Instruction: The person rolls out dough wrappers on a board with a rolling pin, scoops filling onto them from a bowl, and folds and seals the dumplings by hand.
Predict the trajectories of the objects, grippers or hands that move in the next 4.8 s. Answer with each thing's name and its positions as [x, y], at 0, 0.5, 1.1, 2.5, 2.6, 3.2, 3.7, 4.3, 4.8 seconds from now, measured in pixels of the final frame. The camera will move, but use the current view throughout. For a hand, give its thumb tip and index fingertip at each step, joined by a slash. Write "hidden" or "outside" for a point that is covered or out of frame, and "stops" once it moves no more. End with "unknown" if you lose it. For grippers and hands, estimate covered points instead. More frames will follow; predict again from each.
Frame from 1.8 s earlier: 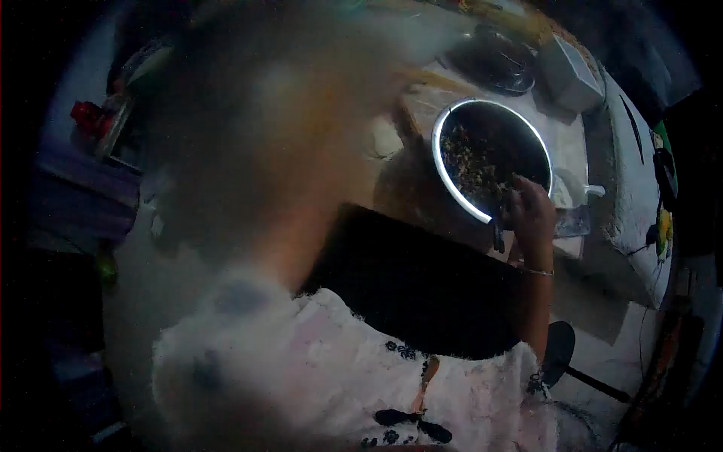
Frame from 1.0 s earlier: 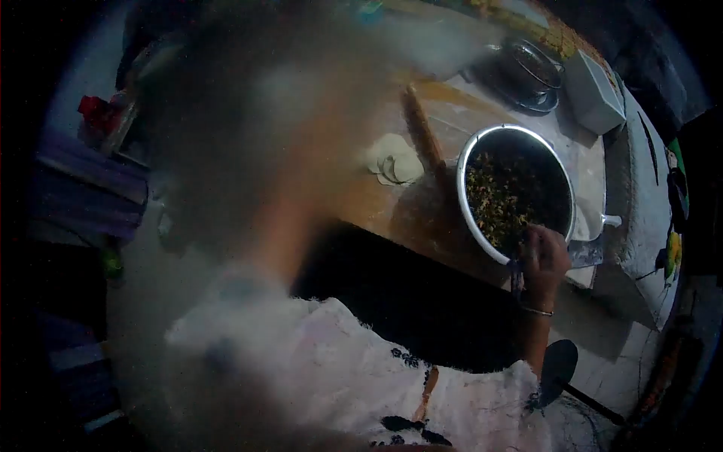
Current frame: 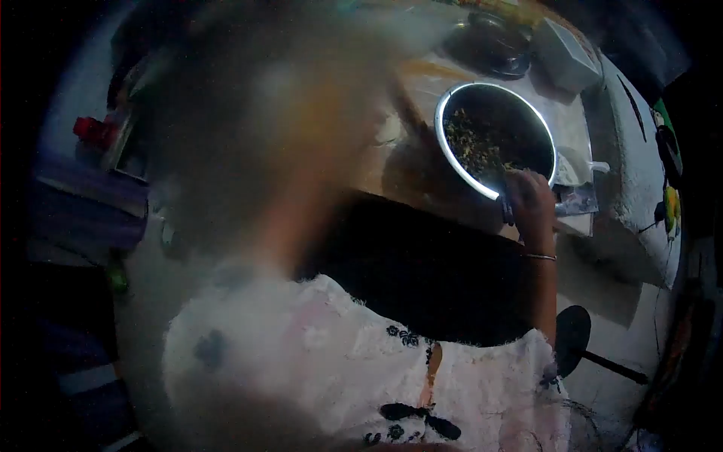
dark chopsticks: [505, 206] [508, 198] [548, 150] [561, 144] [541, 137] [555, 149] [576, 166] [507, 205] [549, 201]
dumpling wrapper: [382, 124] hidden hidden [429, 106] [429, 106] [430, 104] [446, 105] [462, 105] [458, 101]
left hand: [381, 131]/[379, 118] [367, 115]/[367, 102] [440, 97]/[437, 98] [428, 93]/[422, 87] [426, 95]/[419, 90] [428, 92]/[421, 89] [443, 93]/[435, 92] [449, 106]/[457, 88] [442, 105]/[461, 93]
right hand: [513, 182]/[513, 174] [507, 193]/[509, 178] [521, 136]/[518, 138] [520, 131]/[527, 128] [513, 124]/[516, 126] [536, 125]/[520, 130] [556, 137]/[546, 136] [491, 165]/[491, 159] [533, 161]/[528, 158]

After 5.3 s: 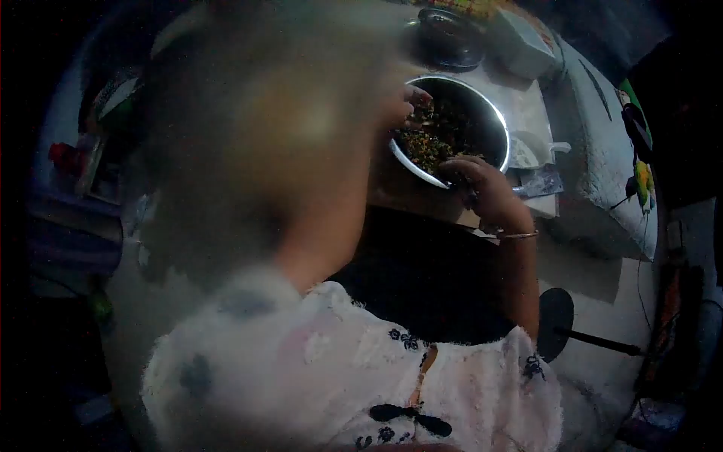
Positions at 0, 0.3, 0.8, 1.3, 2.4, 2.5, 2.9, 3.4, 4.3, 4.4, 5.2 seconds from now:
dumpling wrapper: [419, 111] [435, 115] [452, 132] [456, 134] stops
left hand: [404, 115]/[422, 98] [421, 119]/[447, 105] [434, 130]/[454, 122] [453, 151]/[457, 122] [454, 135]/[458, 125] [454, 136]/[458, 126] [451, 130]/[451, 121] [448, 132]/[447, 121] [449, 126]/[446, 117] [447, 127]/[444, 117] [458, 131]/[453, 121]
right hand: [460, 182]/[453, 167] [493, 118]/[470, 116] [488, 121]/[445, 109] [491, 123]/[450, 113] [482, 120]/[452, 114] [479, 121]/[452, 113] [464, 127]/[452, 114] [469, 123]/[456, 113] [474, 128]/[456, 114] [469, 129]/[456, 115] [454, 137]/[445, 125]

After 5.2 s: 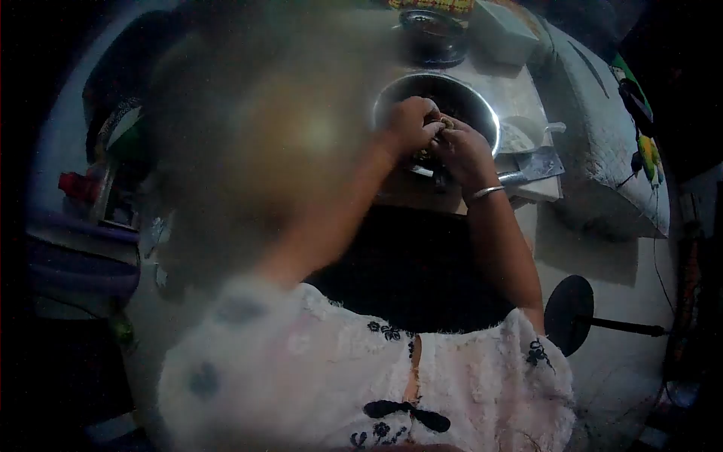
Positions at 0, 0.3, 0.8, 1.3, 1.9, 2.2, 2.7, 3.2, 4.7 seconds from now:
right hand: [439, 131]/[429, 120] [445, 138]/[436, 120] [443, 135]/[440, 123] [448, 126]/[450, 115] [450, 130]/[452, 120] [452, 131]/[454, 121] [453, 128]/[454, 118] [454, 127]/[454, 124] [455, 128]/[453, 128]

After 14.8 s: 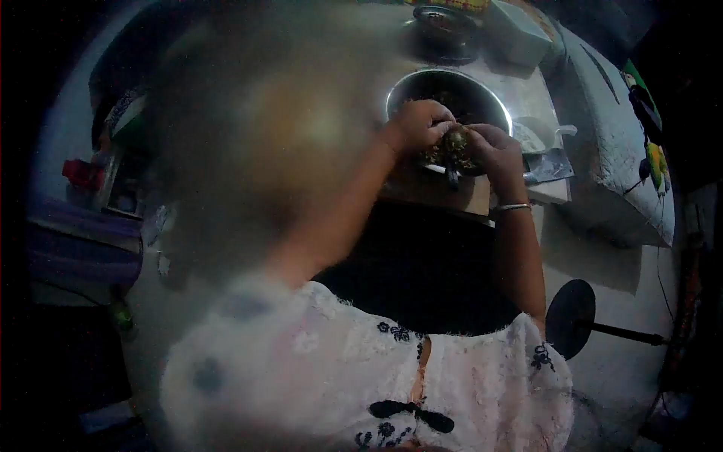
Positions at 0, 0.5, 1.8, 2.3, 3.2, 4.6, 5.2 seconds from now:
dark chopsticks: [452, 176] [452, 176] [452, 176] [452, 176] [452, 176] [509, 154] [515, 128]
dumpling wrapper: [455, 137] [456, 139] [321, 82] hidden hidden hidden hidden
dumpling wrapper: hidden hidden [328, 130] [328, 130] [343, 133] hidden hidden
left hand: [450, 127]/[451, 124] [456, 132]/[454, 126] [332, 74]/[326, 73] [280, 107]/[276, 100] [347, 132]/[338, 124] [334, 136]/[327, 129] [334, 110]/[331, 104]
right hand: [471, 132]/[468, 129] [467, 131]/[465, 130] [473, 137]/[471, 132] [495, 154]/[489, 149] [496, 149]/[493, 142] [488, 140]/[489, 139] [493, 115]/[483, 123]

